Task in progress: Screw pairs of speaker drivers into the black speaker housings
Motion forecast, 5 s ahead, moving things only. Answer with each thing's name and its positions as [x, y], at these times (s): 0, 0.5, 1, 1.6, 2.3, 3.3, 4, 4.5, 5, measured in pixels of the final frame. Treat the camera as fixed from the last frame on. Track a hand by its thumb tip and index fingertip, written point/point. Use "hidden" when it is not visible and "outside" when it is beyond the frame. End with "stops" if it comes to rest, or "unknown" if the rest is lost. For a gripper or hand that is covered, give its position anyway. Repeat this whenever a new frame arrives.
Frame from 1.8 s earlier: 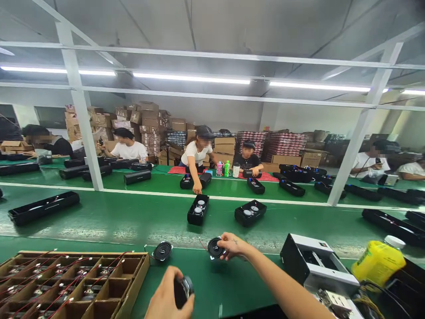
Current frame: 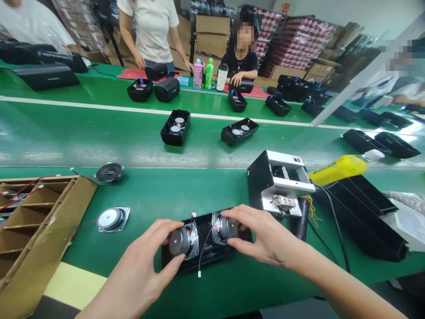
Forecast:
round speaker driver with silver magnet: [183, 241] [197, 243] [193, 243] [194, 243] [194, 244] [194, 242] [191, 238] stops
left hand: [178, 249]/[183, 230] [186, 246]/[198, 235] [185, 250]/[194, 235] [192, 243]/[196, 231] [192, 245]/[196, 233] [191, 247]/[195, 230] [181, 251]/[183, 262] [149, 204]/[150, 207] unknown
right hand: [231, 240]/[222, 219] [225, 240]/[219, 223] [223, 241]/[218, 220] [226, 238]/[220, 223] [226, 238]/[219, 224] [227, 244]/[220, 220] [206, 247]/[195, 248] [282, 243]/[268, 242] [297, 209]/[298, 209]

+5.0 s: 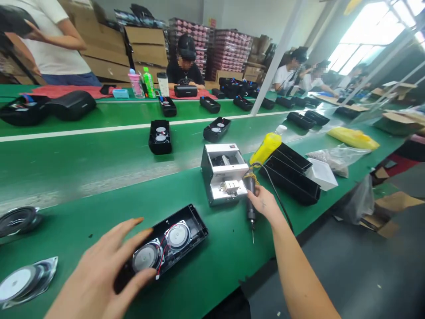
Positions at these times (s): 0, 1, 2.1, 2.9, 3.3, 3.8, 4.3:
black electric screwdriver with yellow bands: [251, 199] [277, 141] hidden [215, 182] [214, 176] [201, 190] [256, 178]
black speaker housing: [161, 249] [173, 252] [172, 256] stops
right hand: [247, 188]/[250, 188] [282, 154]/[241, 138] unknown

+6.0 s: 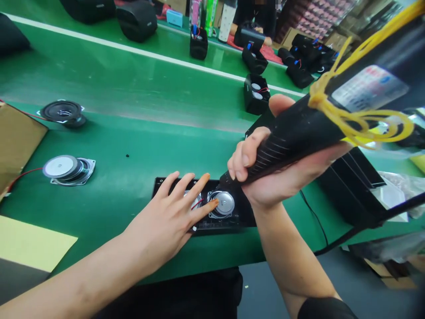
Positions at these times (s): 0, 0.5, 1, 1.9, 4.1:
black electric screwdriver with yellow bands: [322, 120] [288, 123] [275, 127] hidden [363, 133]
left hand: [193, 228]/[217, 202] [194, 226]/[218, 201] [193, 225]/[219, 200] [190, 222]/[218, 205] [203, 203]/[206, 184]

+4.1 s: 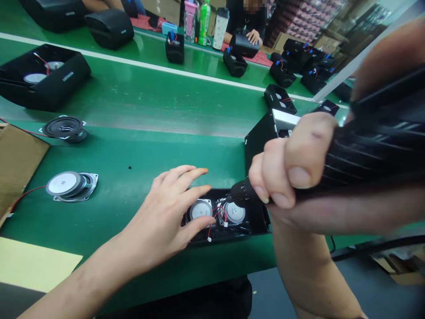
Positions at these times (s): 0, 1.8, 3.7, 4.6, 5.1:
black electric screwdriver with yellow bands: [365, 151] hidden outside [240, 105] [211, 119]
left hand: [209, 213]/[210, 193] [200, 220]/[204, 202] [174, 217]/[175, 183] [196, 219]/[185, 195] [197, 220]/[187, 191]

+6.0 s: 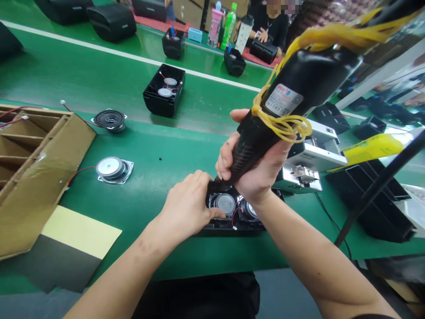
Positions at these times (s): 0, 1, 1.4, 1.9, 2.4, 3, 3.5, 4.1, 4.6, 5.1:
black electric screwdriver with yellow bands: [276, 120] [271, 120] [305, 122] hidden hidden hidden hidden [309, 125] [279, 128] [270, 132]
left hand: [220, 212]/[212, 185] [221, 213]/[211, 188] [211, 199]/[209, 178] [210, 196]/[206, 201] [227, 202]/[233, 204] [225, 209]/[227, 217] [229, 211]/[233, 212] [221, 213]/[214, 181] [221, 211]/[213, 187] [219, 211]/[209, 190]
right hand: [297, 131]/[233, 115] [318, 127]/[240, 113] unknown

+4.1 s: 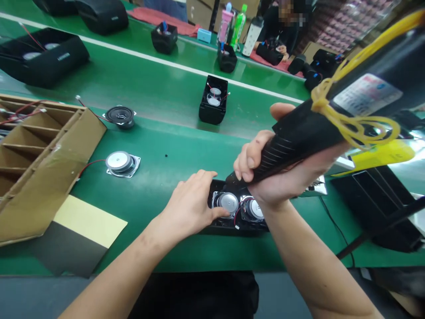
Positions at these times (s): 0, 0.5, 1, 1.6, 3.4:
black electric screwdriver with yellow bands: [319, 124] [288, 127] [278, 130] [252, 153] outside
left hand: [224, 211]/[218, 179] [224, 209]/[217, 185] [222, 209]/[213, 188] [219, 207]/[214, 187] [240, 218]/[254, 206]
right hand: [391, 123]/[276, 110] [337, 135]/[251, 116] [296, 145]/[241, 133] [261, 164]/[222, 147] unknown

